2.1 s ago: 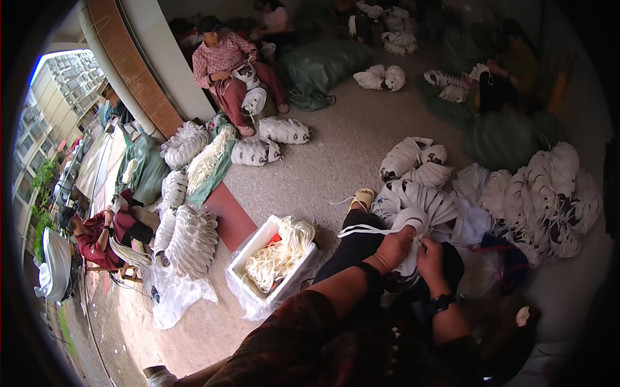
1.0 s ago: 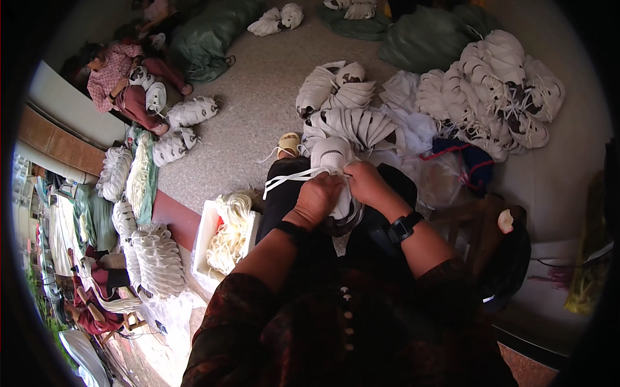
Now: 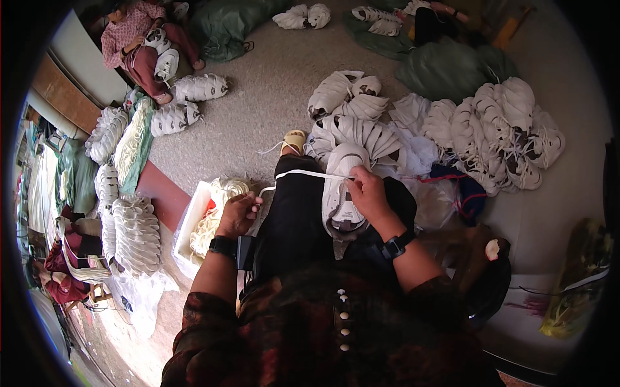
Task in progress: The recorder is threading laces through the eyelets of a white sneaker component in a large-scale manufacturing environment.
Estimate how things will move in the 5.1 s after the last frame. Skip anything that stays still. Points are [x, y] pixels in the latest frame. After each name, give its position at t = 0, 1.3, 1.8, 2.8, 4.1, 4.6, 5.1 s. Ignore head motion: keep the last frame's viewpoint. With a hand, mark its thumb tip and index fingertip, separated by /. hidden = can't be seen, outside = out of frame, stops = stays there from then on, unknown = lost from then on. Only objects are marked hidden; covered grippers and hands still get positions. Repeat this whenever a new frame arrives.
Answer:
white sneaker upper: [346, 189] [340, 185] [345, 174] [346, 188] [356, 184] [356, 184] [350, 189]
flat white shoelace: [318, 174] [288, 168] [303, 164] [379, 174] [370, 199] [368, 194] [454, 249]
left hand: [253, 192]/[256, 190] [335, 171]/[331, 166] [339, 186]/[335, 181] [341, 187]/[338, 182] [365, 210]/[367, 202] [359, 209]/[361, 198] [353, 219]/[365, 204]
right hand: [346, 183]/[350, 186] [346, 183]/[346, 176] [344, 185]/[342, 178] [463, 161]/[452, 182] [367, 214]/[365, 223] [370, 193]/[369, 202] unknown

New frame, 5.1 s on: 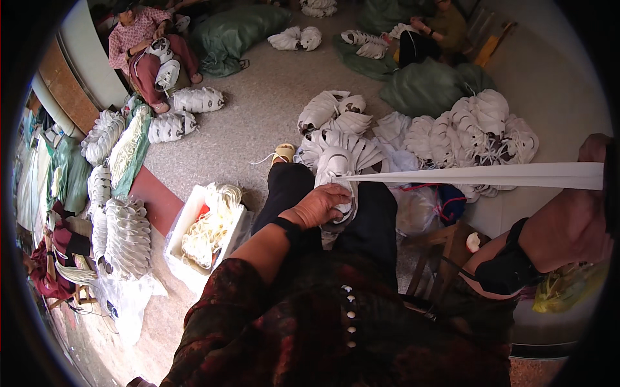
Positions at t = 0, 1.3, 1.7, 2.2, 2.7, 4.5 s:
flat white shoelace: [417, 176] [455, 174] [329, 206] [340, 211] [338, 210] [334, 210]
left hand: [339, 214]/[350, 200] [319, 164]/[318, 164] [347, 211]/[342, 209] [350, 215]/[341, 216] [330, 209]/[342, 201] [327, 217]/[321, 212]

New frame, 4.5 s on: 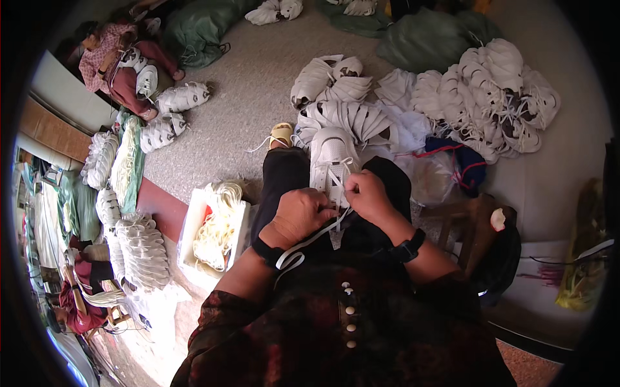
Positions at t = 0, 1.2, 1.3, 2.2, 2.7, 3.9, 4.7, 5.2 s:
flat white shoelace: [338, 201] [328, 197] [327, 195] [333, 184] [330, 180] [336, 172] stops
left hand: [330, 212]/[323, 207] [316, 213]/[317, 211] [311, 208]/[312, 207] [288, 188]/[290, 192] [289, 189]/[290, 193] [219, 194]/[216, 202] [286, 184]/[289, 175] [145, 226]/[146, 225]
right hand: [349, 191]/[353, 189] [337, 194]/[345, 190] [341, 188]/[347, 187] [359, 161]/[360, 162] [354, 157]/[354, 159] [426, 179]/[437, 177] [392, 169]/[397, 170] [540, 151]/[542, 152]

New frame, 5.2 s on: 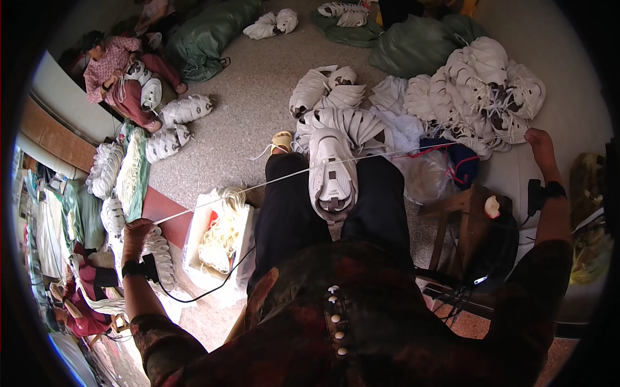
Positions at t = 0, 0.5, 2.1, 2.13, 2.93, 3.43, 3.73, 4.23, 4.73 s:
flat white shoelace: [332, 163] [337, 164] [296, 172] [296, 172] [316, 162] [302, 156] [295, 160] [302, 155] [304, 154]
left hand: [152, 226]/[153, 225] [207, 216]/[207, 219] [337, 170]/[336, 168] [337, 169]/[337, 166] [313, 180]/[312, 180] [318, 162]/[317, 167] [322, 166]/[317, 167] [328, 169]/[322, 170] [315, 168]/[317, 169]
right hand: [527, 137]/[529, 138] [452, 150]/[455, 150] [344, 173]/[345, 169] [344, 172]/[344, 169] [344, 163]/[345, 164] [330, 168]/[331, 168] [334, 171]/[332, 168] [335, 166]/[332, 163] [327, 171]/[328, 169]

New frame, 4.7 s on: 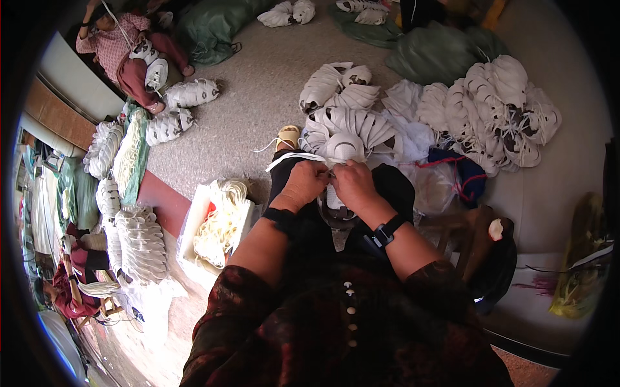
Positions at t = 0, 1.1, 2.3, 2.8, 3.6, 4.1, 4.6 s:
flat white shoelace: [315, 158] [341, 175] [338, 171] [338, 173] [348, 176] [515, 152] [584, 79]
left hand: [325, 174]/[327, 174] [192, 210]/[189, 212] [308, 159]/[308, 162] [315, 168]/[305, 176] [262, 189]/[261, 190] unknown
right hand: [337, 177]/[338, 176] [458, 188]/[458, 189] [359, 167]/[359, 175] [359, 170]/[365, 175] [467, 167]/[469, 163] unknown

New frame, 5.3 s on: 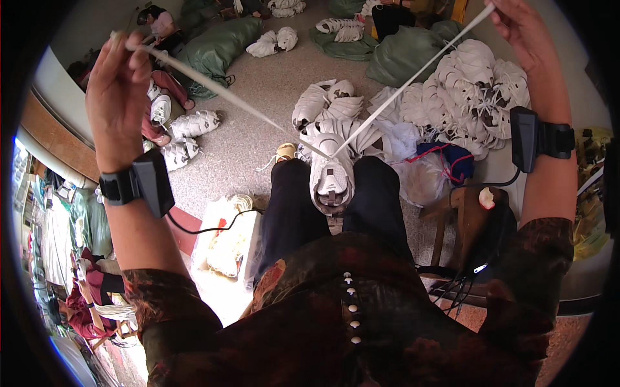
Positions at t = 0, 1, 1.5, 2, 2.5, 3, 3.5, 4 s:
flat white shoelace: [330, 158] [346, 172] [331, 167] stops
left hand: [116, 47]/[128, 34] [332, 170]/[329, 166] [307, 140]/[313, 138] [214, 207]/[212, 197] [319, 175]/[318, 172] [214, 208]/[215, 206] [201, 243]/[197, 245] [305, 181]/[304, 182]
right hand: outside/[494, 2] [354, 188]/[359, 187] [376, 171]/[389, 171] [394, 171]/[388, 159] [353, 169]/[355, 170] [448, 144]/[450, 143] [496, 154]/[499, 153] [351, 172]/[355, 174]

